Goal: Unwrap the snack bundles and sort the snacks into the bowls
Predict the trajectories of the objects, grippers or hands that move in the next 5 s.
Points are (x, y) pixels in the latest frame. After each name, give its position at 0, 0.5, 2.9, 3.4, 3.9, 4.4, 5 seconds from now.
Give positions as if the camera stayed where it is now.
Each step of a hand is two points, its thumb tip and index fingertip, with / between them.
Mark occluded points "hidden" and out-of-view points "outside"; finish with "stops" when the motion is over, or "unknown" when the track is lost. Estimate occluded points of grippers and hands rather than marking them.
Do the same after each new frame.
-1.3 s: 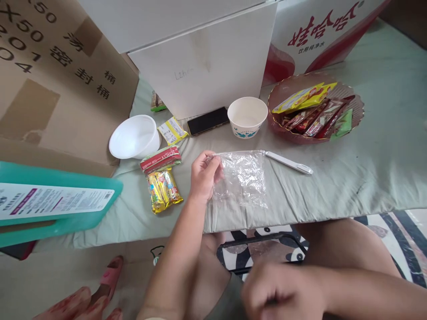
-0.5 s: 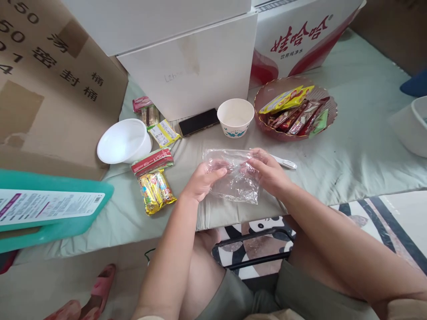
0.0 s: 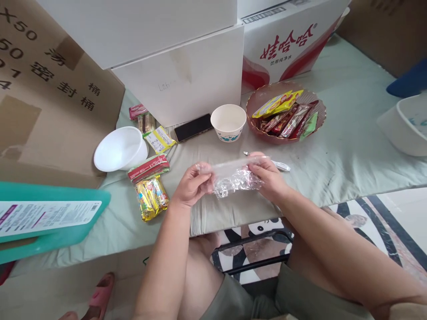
clear plastic wrap: (235, 177) (234, 165) hidden hidden hidden hidden hidden
bundle of yellow snack bars: (151, 197) (151, 197) (203, 164) (222, 164) (214, 163) (222, 161) (223, 158)
white utility knife: (275, 164) (275, 164) (275, 164) (275, 164) (258, 159) (239, 175) (237, 185)
left hand: (214, 175)/(211, 173) (212, 164)/(210, 163) (227, 176)/(229, 174) (217, 165)/(218, 157) (215, 160)/(208, 155) (227, 171)/(207, 146) (228, 166)/(204, 143)
right hand: (247, 167)/(247, 162) (238, 172)/(246, 157) (192, 174)/(182, 163) (230, 180)/(232, 164) (260, 165)/(261, 160) (236, 172)/(238, 177) (228, 181)/(233, 191)

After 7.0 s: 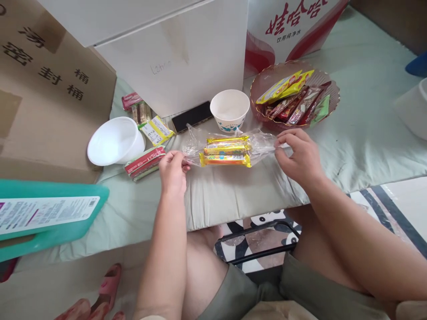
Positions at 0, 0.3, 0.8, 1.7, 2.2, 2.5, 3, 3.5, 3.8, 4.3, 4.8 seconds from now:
bundle of yellow snack bars: (226, 151) (231, 155) (229, 155) (222, 159) (237, 158) (245, 154) (294, 107) (314, 87) stops
clear plastic wrap: (257, 148) (230, 148) (221, 149) (220, 173) (216, 167) (218, 164) (197, 171) (204, 170) (201, 169) (204, 165) (198, 182)
single yellow snack bar: hidden hidden hidden hidden hidden hidden hidden (239, 140) (235, 141) (304, 94) (304, 94)
left hand: (185, 154)/(182, 155) (203, 156)/(200, 150) (194, 160)/(193, 162) (200, 163)/(197, 170) (197, 146)/(200, 166) (188, 147)/(195, 164) (175, 149)/(175, 163) (181, 146)/(180, 156) (178, 154)/(177, 161) (184, 149)/(183, 160) (170, 160)/(181, 176)
right hand: (278, 149)/(274, 149) (260, 159)/(256, 153) (252, 170)/(251, 175) (222, 175)/(219, 146) (234, 154)/(232, 146) (240, 151)/(235, 151) (277, 106)/(289, 82) (266, 133)/(262, 126) (241, 152)/(233, 149) (278, 111)/(272, 104) (238, 151)/(238, 130)

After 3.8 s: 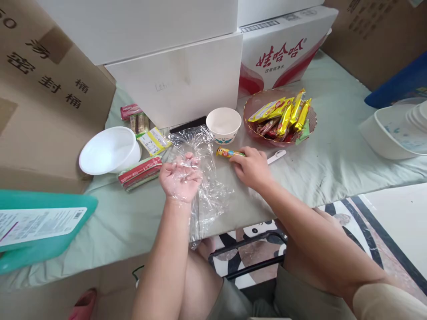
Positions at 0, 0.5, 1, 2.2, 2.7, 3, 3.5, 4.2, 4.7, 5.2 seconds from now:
clear plastic wrap: (199, 180) (202, 176) (196, 193) (219, 174) (221, 169) (220, 164) (219, 169) (219, 175) (217, 168) (224, 169)
single yellow snack bar: (230, 154) (290, 119) stops
left hand: (178, 165)/(176, 172) (184, 161)/(182, 171) (170, 172)/(179, 187) (189, 161)/(189, 168) (182, 161)/(179, 157) (174, 158)/(162, 147) (186, 165)/(185, 164) (179, 160)/(175, 162) (185, 163)/(177, 155) (183, 171)/(175, 156)
right hand: (235, 164)/(228, 162) (268, 130)/(262, 124) (234, 164)/(233, 145) (261, 141)/(256, 152) (270, 136)/(273, 128) (272, 138)/(269, 136) (250, 158)/(248, 157) (249, 157)/(251, 146) (254, 154)/(256, 139) (258, 153)/(257, 143)

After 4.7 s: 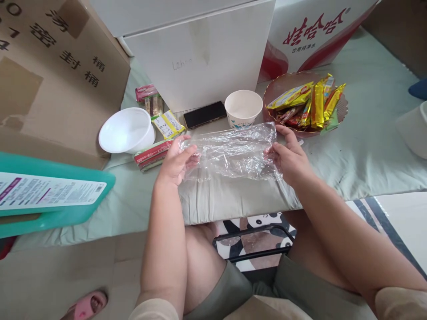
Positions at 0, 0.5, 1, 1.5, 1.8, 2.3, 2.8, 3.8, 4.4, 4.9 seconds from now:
clear plastic wrap: (231, 154) (238, 156) (239, 163) (232, 156) (224, 158) (214, 160) (216, 170) (221, 176) (229, 158) (231, 162)
left hand: (199, 146)/(191, 138) (196, 155)/(188, 139) (234, 165)/(232, 151) (237, 170)/(237, 154) (212, 166)/(214, 150) (204, 160)/(202, 147) (200, 173)/(204, 144) (213, 167)/(206, 141) (223, 160)/(219, 157) (208, 154)/(210, 158)
right hand: (271, 142)/(275, 126) (276, 142)/(275, 131) (272, 149)/(269, 139) (252, 163)/(242, 145) (238, 165)/(227, 152) (222, 171)/(210, 164) (232, 162)/(227, 149) (234, 167)/(225, 158) (238, 156)/(239, 158) (250, 149)/(248, 158)

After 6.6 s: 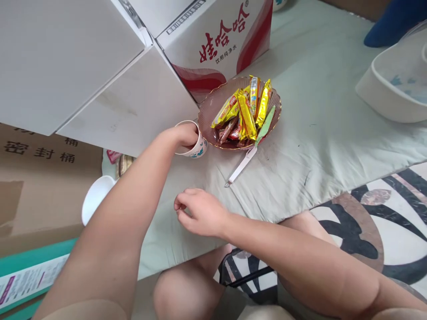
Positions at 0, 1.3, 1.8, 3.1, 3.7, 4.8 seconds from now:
white utility knife: (242, 166) (242, 166) (242, 166) (238, 175) (200, 183) (193, 216)
wrapped bundle of red and green snack sticks: hidden (120, 234) (170, 221) (175, 196) (186, 194) (184, 193)
right hand: (181, 213)/(177, 214) (140, 222)/(137, 220) (190, 220)/(183, 206) (240, 179)/(224, 172) (203, 185)/(197, 177) (180, 198)/(199, 202)

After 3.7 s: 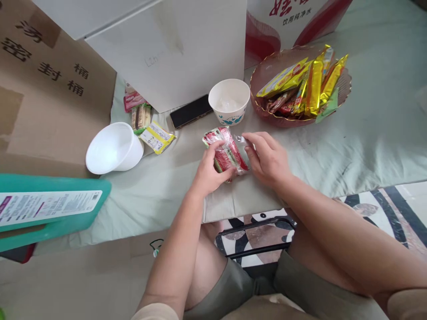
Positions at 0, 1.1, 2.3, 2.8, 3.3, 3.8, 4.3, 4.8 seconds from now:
white utility knife: (245, 142) (244, 168) (230, 178) (254, 144) (263, 155) stops
wrapped bundle of red and green snack sticks: (225, 151) (227, 148) (194, 140) (218, 151) (228, 165) (225, 162) (220, 164) (224, 163)
left hand: (236, 169)/(225, 143) (231, 165)/(230, 158) (202, 150)/(185, 145) (218, 154)/(206, 141) (216, 155)/(215, 150) (184, 155)/(183, 156) (187, 149)/(189, 152) (178, 164)/(177, 162)
right hand: (249, 145)/(241, 137) (229, 148)/(238, 163) (219, 172)/(227, 176) (259, 151)/(251, 139) (239, 177)/(232, 165) (269, 153)/(261, 154) (241, 164)/(241, 167) (241, 189)/(234, 184)

